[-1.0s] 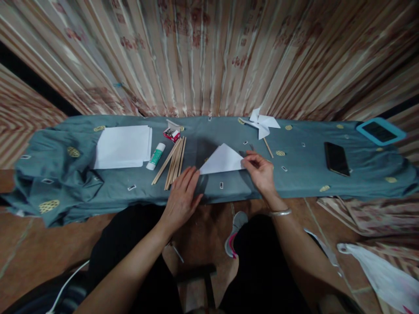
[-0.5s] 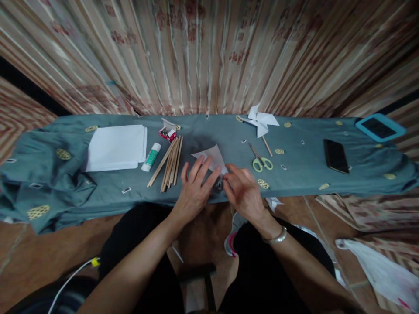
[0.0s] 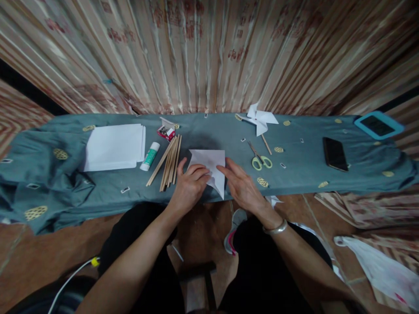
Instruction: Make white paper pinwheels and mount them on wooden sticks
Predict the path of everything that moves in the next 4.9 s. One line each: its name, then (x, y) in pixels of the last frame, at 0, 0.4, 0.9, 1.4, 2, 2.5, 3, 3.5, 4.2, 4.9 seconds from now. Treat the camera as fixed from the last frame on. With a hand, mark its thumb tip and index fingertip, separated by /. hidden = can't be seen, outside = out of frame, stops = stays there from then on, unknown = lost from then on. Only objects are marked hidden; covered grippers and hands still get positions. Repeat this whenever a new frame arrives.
left hand: (208, 178)/(213, 178) (204, 183)/(209, 183) (201, 183)/(204, 182) (214, 194)/(224, 181) (219, 196)/(218, 175) (220, 194)/(218, 172) (220, 194)/(217, 172) (219, 194)/(216, 172) (217, 195)/(213, 174) (195, 209)/(194, 185)
right hand: (229, 178)/(216, 168) (236, 172)/(230, 170) (230, 177)/(226, 179) (226, 172)/(225, 167) (226, 170)/(226, 165) (225, 168)/(225, 162) (225, 168)/(225, 162) (225, 167)/(225, 162) (223, 173)/(226, 160) (243, 168)/(239, 157)

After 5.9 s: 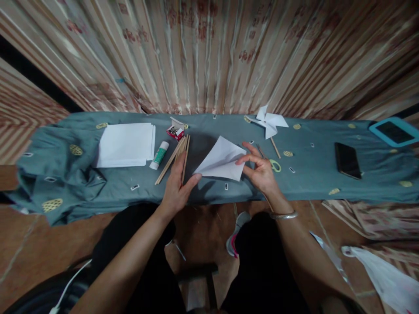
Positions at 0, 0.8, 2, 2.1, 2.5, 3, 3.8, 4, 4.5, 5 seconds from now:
creased white paper square: (222, 160) (222, 149) (217, 141) (213, 137) (211, 135) (203, 125) (204, 127) (205, 128) stops
green-handled scissors: (270, 162) (270, 162) (270, 162) (265, 158) (264, 162) (245, 155) (228, 167) stops
left hand: (201, 175)/(189, 151) (214, 156)/(210, 155) (206, 144)/(203, 144) (202, 141)/(199, 141) (199, 140)/(197, 138) (191, 131)/(188, 128) (192, 135)/(189, 132) stops
right hand: (236, 164)/(236, 164) (248, 157)/(244, 154) (244, 153)/(246, 147) (260, 157)/(260, 152) (264, 168)/(265, 164) (248, 163)/(244, 160) (228, 174)/(220, 173) (228, 174)/(220, 173) (226, 178)/(220, 173) (224, 179)/(219, 174)

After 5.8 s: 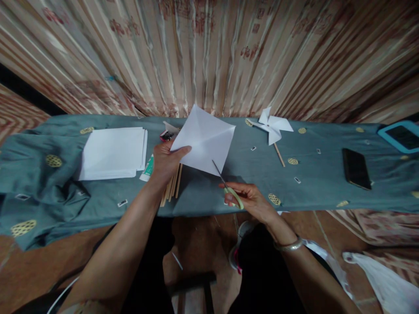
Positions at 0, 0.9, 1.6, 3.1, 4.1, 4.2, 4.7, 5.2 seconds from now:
creased white paper square: (204, 140) (209, 146) (211, 148) (215, 150) (201, 141) (211, 157) (222, 177) (218, 154)
green-handled scissors: (227, 187) (228, 184) (229, 183) (231, 184) (265, 186) (283, 165) (257, 167) (249, 158)
left hand: (191, 148)/(188, 142) (198, 152)/(194, 148) (199, 154)/(197, 151) (202, 156)/(199, 153) (191, 149)/(187, 146) (198, 160)/(195, 155) (210, 163)/(204, 148) (230, 171)/(223, 160)
right hand: (225, 197)/(219, 188) (226, 195)/(220, 186) (227, 194)/(222, 187) (226, 192)/(225, 192) (263, 194)/(252, 188) (271, 174)/(270, 162) (243, 176)/(246, 163) (232, 164)/(237, 154)

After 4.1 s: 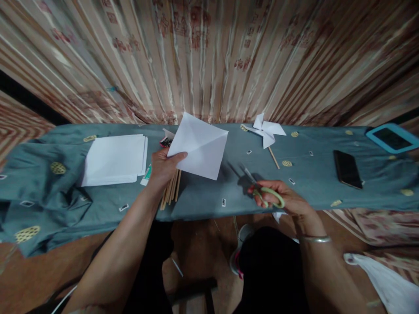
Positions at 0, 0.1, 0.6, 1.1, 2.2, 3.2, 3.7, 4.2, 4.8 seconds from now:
creased white paper square: (198, 147) (209, 161) (219, 180) (215, 158) (196, 140) (199, 142) (197, 141) (200, 144) (202, 145)
green-handled scissors: (259, 188) (275, 167) (251, 170) (242, 161) (216, 196) (216, 195) (215, 193) stops
left hand: (189, 155)/(185, 151) (196, 164)/(194, 160) (207, 167)/(202, 153) (226, 174)/(220, 164) (203, 154)/(197, 149) (205, 157)/(199, 151) (204, 156)/(198, 150) (207, 158)/(201, 152) (202, 158)/(195, 149)
right hand: (257, 195)/(248, 190) (264, 176)/(264, 165) (240, 179)/(242, 166) (229, 168)/(233, 158) (209, 204)/(207, 203) (207, 205)/(207, 202) (206, 205)/(207, 201) (207, 203)/(208, 200) (207, 202)/(208, 197)

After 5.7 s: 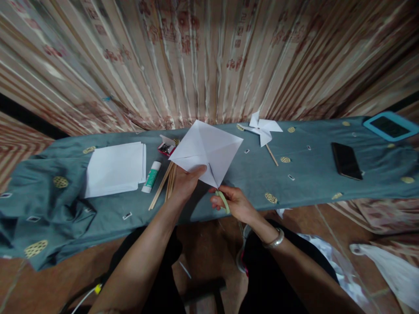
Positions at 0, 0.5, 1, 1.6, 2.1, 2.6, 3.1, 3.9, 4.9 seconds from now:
creased white paper square: (206, 152) (206, 152) (208, 154) (210, 156) (209, 156) (198, 148) (218, 167) (231, 152) (193, 143)
green-handled scissors: (219, 191) (219, 190) (221, 190) (221, 191) (221, 190) (223, 192) (262, 161) (266, 158) (219, 192)
left hand: (207, 165)/(201, 159) (208, 165)/(200, 160) (210, 168)/(204, 165) (212, 170)/(206, 166) (211, 169)/(205, 164) (200, 163)/(192, 153) unknown
right hand: (209, 202)/(209, 196) (209, 200)/(209, 194) (209, 199)/(211, 194) (209, 198)/(212, 197) (209, 197)/(210, 196) (217, 201)/(217, 200) (256, 161)/(246, 164) (249, 159)/(252, 157) (211, 199)/(210, 198)

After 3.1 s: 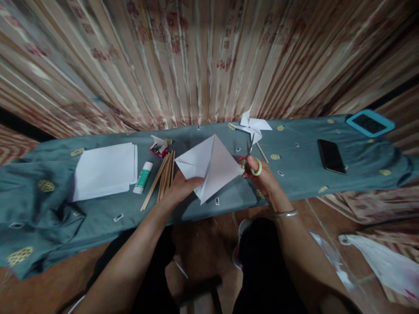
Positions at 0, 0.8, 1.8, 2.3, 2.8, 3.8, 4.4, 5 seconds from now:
creased white paper square: (209, 166) (221, 151) (183, 143) (187, 146) (185, 145) (186, 145) (185, 145) (189, 147)
green-handled scissors: (251, 159) (255, 155) (210, 189) stops
right hand: (244, 158)/(236, 162) (239, 157)/(242, 155) (201, 197)/(202, 196) (204, 195)/(203, 197) (203, 198)/(203, 198) stops

